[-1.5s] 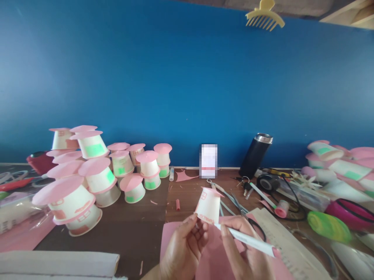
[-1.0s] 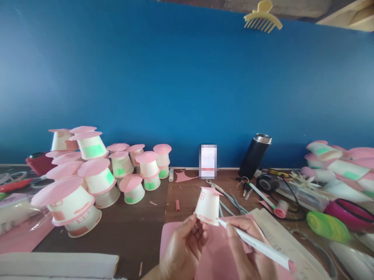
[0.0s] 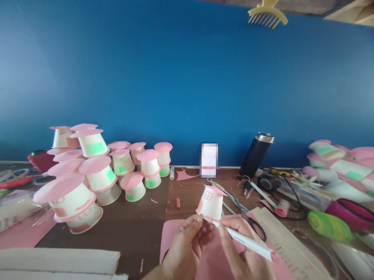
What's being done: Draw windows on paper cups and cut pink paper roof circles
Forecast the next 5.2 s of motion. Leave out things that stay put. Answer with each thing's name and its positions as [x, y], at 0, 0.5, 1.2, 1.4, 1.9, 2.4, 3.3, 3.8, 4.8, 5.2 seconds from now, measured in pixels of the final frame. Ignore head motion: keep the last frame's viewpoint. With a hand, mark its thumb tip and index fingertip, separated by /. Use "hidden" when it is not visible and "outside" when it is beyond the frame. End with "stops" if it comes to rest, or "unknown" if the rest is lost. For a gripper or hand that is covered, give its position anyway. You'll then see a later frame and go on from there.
white marker with pink end: [244, 240] [243, 240] [243, 241] [245, 241] [255, 241] [250, 237] [249, 235] [257, 237] [238, 222] [236, 224]
left hand: [203, 215]/[204, 220] [204, 216]/[207, 221] [206, 217]/[209, 224] [206, 217]/[209, 224] [201, 216]/[201, 219] [198, 215]/[201, 218] [198, 217]/[199, 218] [198, 216]/[199, 217] [205, 215]/[211, 214] [206, 216]/[213, 214]
right hand: [223, 229]/[219, 226] [222, 230]/[219, 227] [222, 231]/[218, 226] [221, 231]/[217, 226] [229, 226]/[225, 222] [226, 226]/[223, 223] [228, 225]/[224, 225] [231, 223]/[229, 219] [224, 215]/[223, 202] [219, 216]/[224, 199]

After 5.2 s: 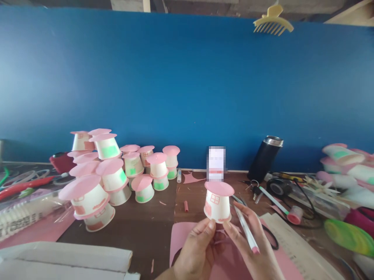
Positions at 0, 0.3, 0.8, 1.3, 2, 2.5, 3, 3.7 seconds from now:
paper cup house with pink roof and red windows: [218, 201] [222, 204] [219, 207] [223, 210] [225, 209] [227, 210] [217, 219] [137, 171]
white marker with pink end: [246, 229] [247, 229] [244, 231] [245, 234] [245, 232] [247, 235] [239, 247] [233, 238]
left hand: [215, 219]/[222, 217] [220, 225]/[228, 227] [226, 229]/[230, 238] [229, 237]/[234, 244] [237, 261]/outside [210, 227]/[203, 218] [225, 240]/[213, 213] [145, 178]/[135, 174]
right hand: [229, 220]/[233, 203] [229, 222]/[236, 202] [228, 222]/[231, 205] [226, 222]/[228, 210] [225, 223]/[229, 214] [226, 226]/[229, 215] [218, 239]/[221, 218] [216, 240]/[220, 215]

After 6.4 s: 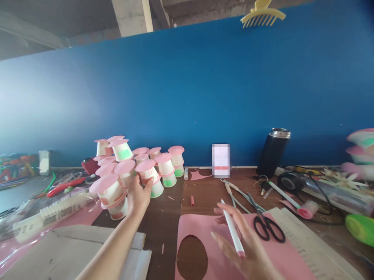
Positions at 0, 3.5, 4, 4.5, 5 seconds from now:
white marker with pink end: [233, 229] [232, 229] [230, 230] [226, 232] [219, 241]
right hand: [218, 230]/[220, 206] [217, 232]/[220, 209] [216, 232]/[219, 210] [219, 230]/[214, 209] [224, 243]/[207, 215]

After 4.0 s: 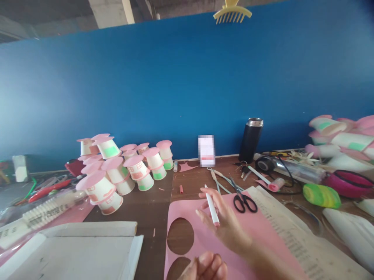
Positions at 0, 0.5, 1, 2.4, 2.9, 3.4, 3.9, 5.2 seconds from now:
white marker with pink end: [212, 207] [210, 209] [204, 216] [202, 215] [201, 218] [204, 223] [205, 223] [245, 176]
small pink marker cap: [181, 189] [181, 189] [181, 189] hidden [187, 190] [193, 194] [193, 197] [247, 181]
right hand: [200, 210]/[202, 192] [203, 208]/[198, 191] [206, 218]/[191, 196] [195, 206]/[201, 220] [195, 210]/[205, 222] [195, 210]/[205, 223] [196, 206]/[198, 219] [234, 174]/[232, 174]

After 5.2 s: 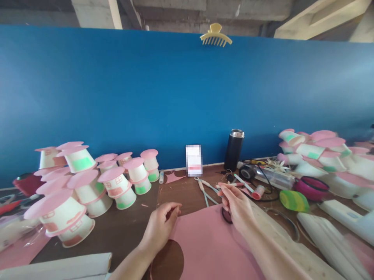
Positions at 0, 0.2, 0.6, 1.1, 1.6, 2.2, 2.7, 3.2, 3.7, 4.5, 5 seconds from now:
small pink marker cap: [231, 190] [240, 187] stops
plain white paper cup: hidden hidden hidden hidden hidden hidden hidden hidden [210, 197] [219, 179] [230, 162]
right hand: [221, 184]/[219, 185] [210, 194]/[209, 194] [194, 218]/[189, 217] [195, 219]/[192, 217] [195, 219]/[191, 218] [193, 218]/[190, 220] [194, 218]/[190, 219] [195, 218]/[192, 208] [209, 200]/[209, 193] [212, 179]/[217, 173] [242, 155]/[234, 159]

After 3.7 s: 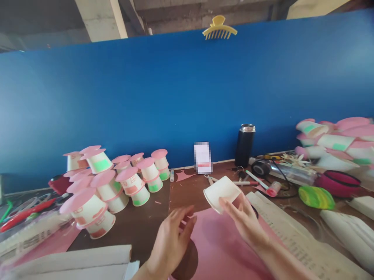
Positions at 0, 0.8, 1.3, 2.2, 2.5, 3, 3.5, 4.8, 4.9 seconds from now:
plain white paper cup: [222, 194] [231, 176] [241, 158] [219, 159] [206, 171] [196, 163] [199, 185] [190, 213] [190, 213]
left hand: [197, 219]/[199, 211] [195, 233]/[196, 214] [196, 232]/[196, 215] [196, 231]/[195, 216] [193, 229]/[194, 216] [192, 227]/[192, 215] [190, 226]/[194, 215] [172, 200]/[176, 195] [172, 200]/[177, 195]
right hand: [221, 197]/[220, 190] [223, 176]/[228, 170] [255, 150]/[246, 155] [233, 148]/[215, 150] [214, 163]/[205, 164] [196, 159]/[194, 167] [203, 181]/[197, 180] [193, 222]/[191, 207] [193, 222]/[192, 209]

